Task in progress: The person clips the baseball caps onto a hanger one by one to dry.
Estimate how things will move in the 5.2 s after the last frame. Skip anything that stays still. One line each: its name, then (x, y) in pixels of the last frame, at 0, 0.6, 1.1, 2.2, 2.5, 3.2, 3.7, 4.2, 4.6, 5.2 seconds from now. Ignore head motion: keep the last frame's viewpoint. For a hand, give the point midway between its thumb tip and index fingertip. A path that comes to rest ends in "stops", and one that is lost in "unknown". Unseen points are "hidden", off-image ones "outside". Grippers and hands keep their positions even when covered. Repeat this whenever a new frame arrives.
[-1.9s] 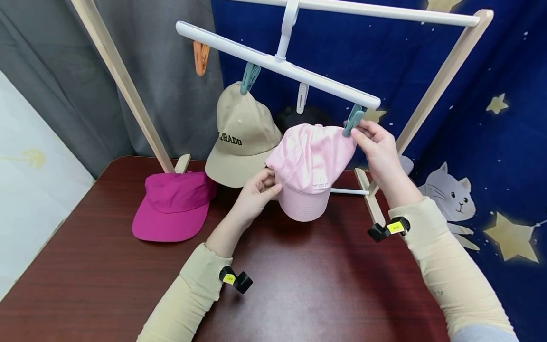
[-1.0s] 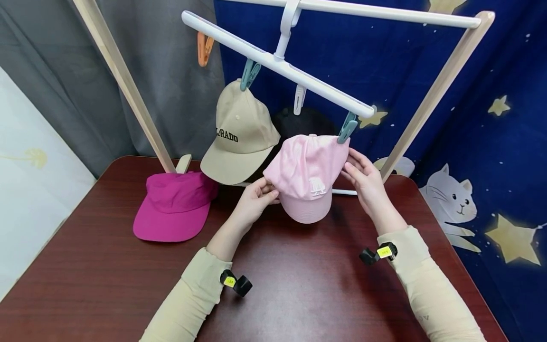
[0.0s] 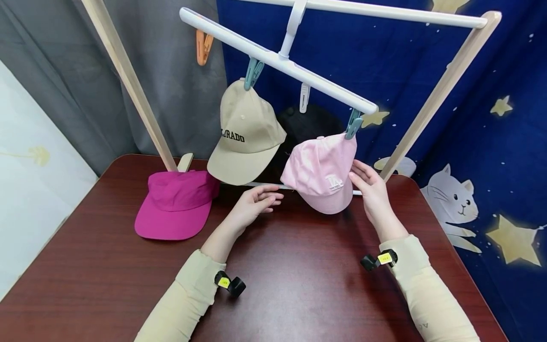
left hand: (273, 193) (262, 196) (248, 201) (214, 201) (200, 193) (147, 180) (128, 180) (115, 182) (111, 186) (113, 190)
right hand: (347, 166) (354, 167) (356, 166) (347, 158) (341, 158) (317, 168) (302, 173) (280, 170) (259, 175) (232, 190)

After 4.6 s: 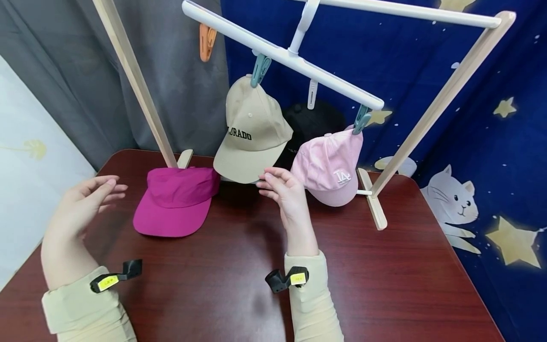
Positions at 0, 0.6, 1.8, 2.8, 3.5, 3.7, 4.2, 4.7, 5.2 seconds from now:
left hand: (110, 182) (111, 186) (122, 193) (130, 195) (130, 196) (129, 197) (127, 201) stops
right hand: (260, 173) (233, 187) (223, 200) (218, 202) (213, 202) (213, 202) (212, 205) (211, 208) (210, 210)

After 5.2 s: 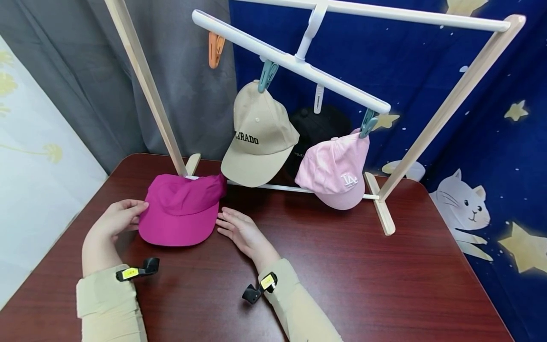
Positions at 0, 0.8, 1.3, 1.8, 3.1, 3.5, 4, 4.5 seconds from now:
magenta baseball cap: (180, 209) (180, 209) (178, 210) (174, 216) (179, 200) (190, 188) (195, 179) (198, 169)
left hand: (141, 205) (141, 204) (138, 205) (134, 211) (136, 189) (145, 175) (148, 170) (153, 160)
right hand: (217, 212) (213, 214) (210, 214) (202, 217) (210, 205) (218, 201) (225, 194) (229, 183)

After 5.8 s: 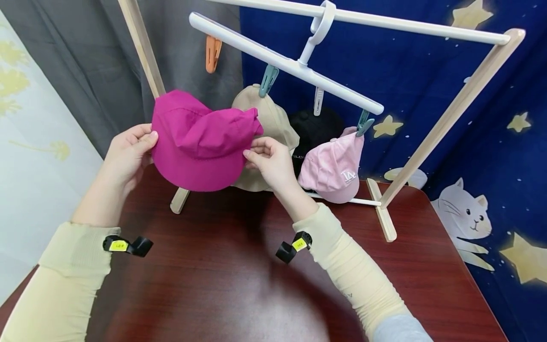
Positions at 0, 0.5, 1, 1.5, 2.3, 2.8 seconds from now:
magenta baseball cap: (203, 142) (197, 134) (196, 133) (199, 133) (198, 134) hidden
right hand: (240, 149) (244, 131) (245, 110) (230, 79) (217, 52) unknown

